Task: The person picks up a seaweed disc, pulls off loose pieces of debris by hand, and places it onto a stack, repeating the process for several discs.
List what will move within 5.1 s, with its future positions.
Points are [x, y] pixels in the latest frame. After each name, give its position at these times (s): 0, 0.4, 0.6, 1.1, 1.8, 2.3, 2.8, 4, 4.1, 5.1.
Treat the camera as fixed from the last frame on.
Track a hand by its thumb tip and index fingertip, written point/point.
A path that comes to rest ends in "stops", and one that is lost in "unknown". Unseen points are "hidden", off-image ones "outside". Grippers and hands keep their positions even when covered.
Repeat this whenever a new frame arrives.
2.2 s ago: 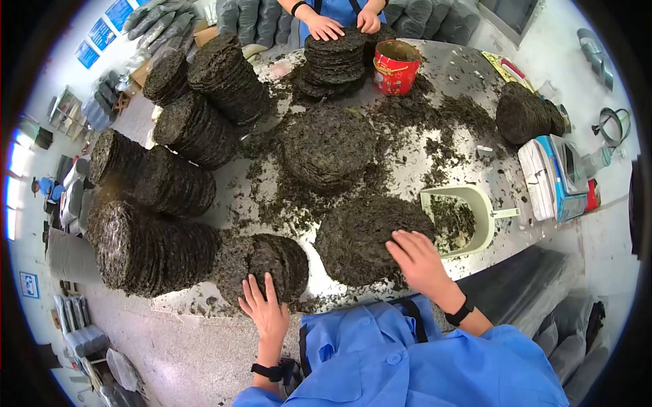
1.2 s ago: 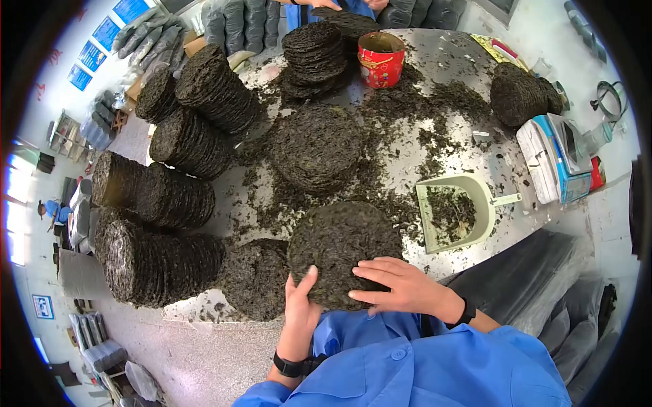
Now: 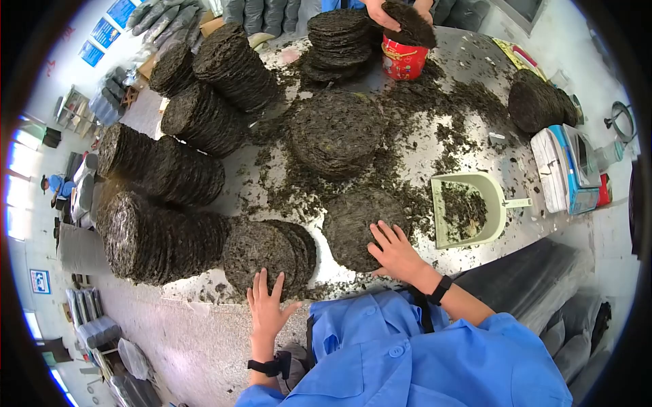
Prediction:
dark round seaweed disc: [365, 228] [386, 193] [390, 208] [383, 229] [392, 265] [408, 270] [418, 258] [419, 255] [419, 256] [425, 258]
left hand: [295, 300]/[281, 278] [296, 279]/[283, 260] [328, 262]/[314, 241] [340, 256]/[332, 248] [376, 252]/[373, 227] [405, 257]/[399, 229] [412, 242]/[402, 217] [413, 242]/[402, 216] [413, 242]/[403, 216] [414, 241]/[412, 222]
right hand: [375, 273]/[374, 247] [424, 224]/[423, 214] [445, 212]/[438, 216] [440, 227]/[434, 231] [414, 221]/[414, 208] [418, 237]/[421, 233] [464, 200]/[465, 200] [447, 219]/[448, 218] [445, 220]/[447, 219] [426, 223]/[429, 221]

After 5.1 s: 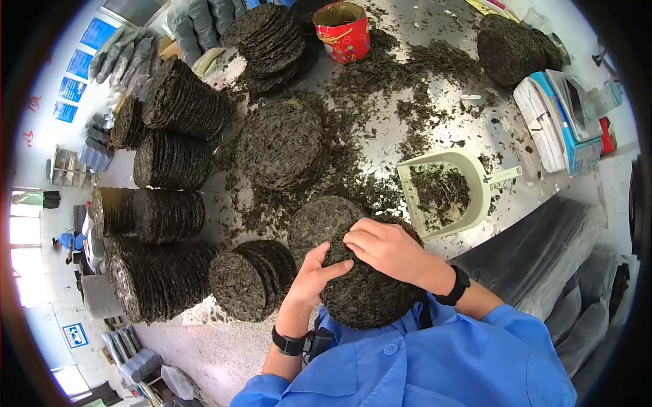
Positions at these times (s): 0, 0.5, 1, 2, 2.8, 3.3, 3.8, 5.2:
dark round seaweed disc: [371, 277] [335, 249] [314, 231] [311, 232] [346, 228] [332, 250] [284, 253] [396, 175]
left hand: [351, 265]/[351, 242] [288, 250]/[293, 239] [289, 265]/[284, 247] [291, 271]/[281, 261] [323, 277]/[316, 254] [293, 282]/[298, 263] [254, 308]/[277, 273] [388, 215]/[394, 207]
right hand: [357, 248]/[359, 245] [440, 207]/[433, 186] [331, 289]/[330, 285] [411, 216]/[411, 215] [375, 259]/[376, 255] [419, 227]/[406, 204] [355, 261]/[355, 253] [446, 209]/[447, 204]

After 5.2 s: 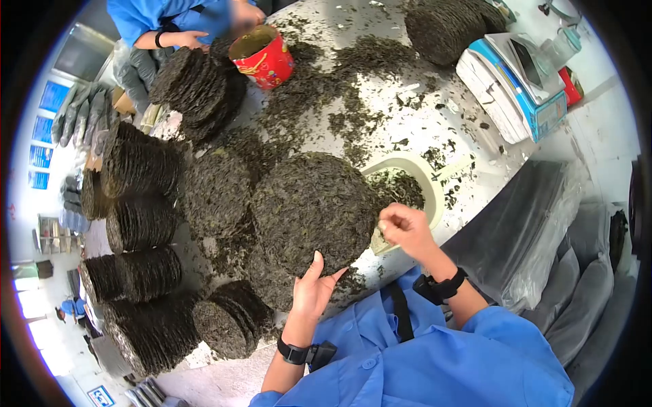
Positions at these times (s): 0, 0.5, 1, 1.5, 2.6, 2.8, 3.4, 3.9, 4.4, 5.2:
dark round seaweed disc: [313, 214] [327, 200] [325, 199] [334, 199] [279, 295] [240, 322] [215, 331] [208, 339] stops
dark round seaweed disc: [273, 283] [273, 283] [273, 283] [273, 283] [273, 283] [273, 283] [273, 283] [295, 247] [287, 287] [287, 295]
left hand: [317, 253]/[326, 240] [333, 245]/[335, 231] [337, 241]/[337, 226] [334, 241]/[342, 227] [269, 319]/[255, 301] [230, 348]/[219, 338] [233, 338]/[223, 329] [227, 321]/[230, 303] [263, 312]/[254, 294] [261, 319]/[253, 298]
right hand: [380, 231]/[381, 226] [373, 234]/[373, 228] [394, 209]/[401, 201] [378, 231]/[382, 237] [329, 259]/[327, 269] [304, 282]/[305, 267] [300, 310]/[285, 292] [333, 282]/[323, 267] [338, 267]/[337, 246] [324, 273]/[326, 258]

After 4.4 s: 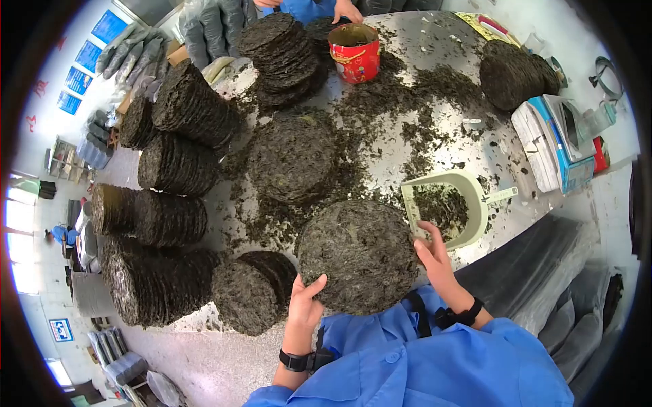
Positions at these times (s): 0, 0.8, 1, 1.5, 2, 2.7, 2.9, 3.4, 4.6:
dark round seaweed disc: [358, 256] [357, 263] [358, 262] [360, 274] [347, 256] [220, 288] [234, 296] stops
dark round seaweed disc: [326, 246] [326, 246] [326, 246] [326, 246] [326, 246] [326, 246] [326, 246] [336, 222] [336, 261]
left hand: [324, 278]/[316, 258] [323, 283]/[315, 262] [294, 271]/[307, 258] [328, 289]/[325, 272] [317, 285]/[319, 271] [232, 324]/[219, 312] [253, 329]/[243, 315] [250, 316]/[243, 307] [284, 289]/[292, 272]
right hand: [418, 244]/[416, 227] [404, 246]/[403, 236] [406, 244]/[405, 234] [411, 240]/[405, 223] [393, 247]/[388, 236] [353, 280]/[351, 256] [347, 290]/[334, 263] [376, 246]/[377, 233] [392, 245]/[382, 247]

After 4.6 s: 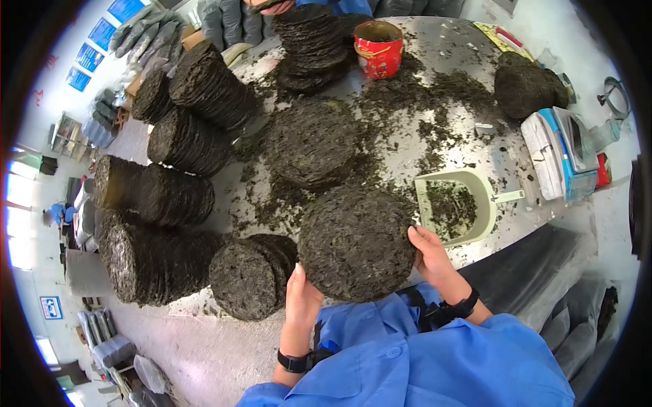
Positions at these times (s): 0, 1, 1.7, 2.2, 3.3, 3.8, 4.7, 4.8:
dark round seaweed disc: [357, 242] [363, 244] [339, 259] [246, 277] stops
dark round seaweed disc: [339, 237] [339, 237] [339, 237] [339, 237] [378, 218] [405, 207] [413, 198] [413, 197]
left hand: [304, 267]/[311, 250] [308, 278]/[315, 251] [305, 285]/[298, 271] [270, 320]/[259, 300] [371, 258]/[361, 240] [399, 246]/[392, 230] [409, 231]/[399, 220] [412, 232]/[402, 219]
right hand: [413, 230]/[402, 231] [403, 239]/[399, 228] [387, 230]/[376, 236] [353, 271]/[351, 251] [394, 252]/[399, 244] [420, 240]/[425, 234] [442, 233]/[443, 230] [435, 232]/[436, 229]

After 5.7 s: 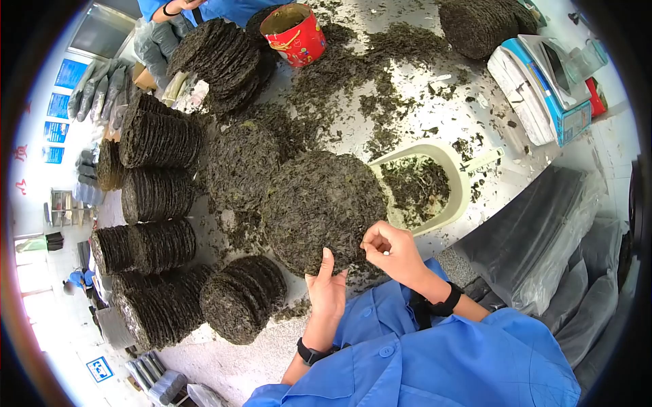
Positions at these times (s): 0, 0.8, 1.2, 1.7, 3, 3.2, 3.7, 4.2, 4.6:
dark round seaweed disc: [324, 213] [318, 212] [330, 209] [323, 217] [288, 269] [285, 272] [247, 295] [216, 313] [210, 318]
dark round seaweed disc: hidden hidden hidden hidden hidden hidden [284, 250] [284, 250] [283, 226]
left hand: [326, 251]/[320, 239] [319, 249]/[312, 239] [333, 250]/[323, 238] [319, 263]/[310, 247] [260, 306]/[254, 301] [255, 312]/[253, 306] [244, 330]/[233, 316] [253, 338]/[237, 326] [232, 336]/[221, 327]
right hand: [370, 247]/[367, 245] [401, 212]/[400, 204] [353, 238]/[357, 234] [426, 192]/[434, 195] [335, 263]/[331, 262] [334, 261]/[327, 265] [303, 273]/[300, 267] [325, 281]/[303, 258] [326, 238]/[326, 225]

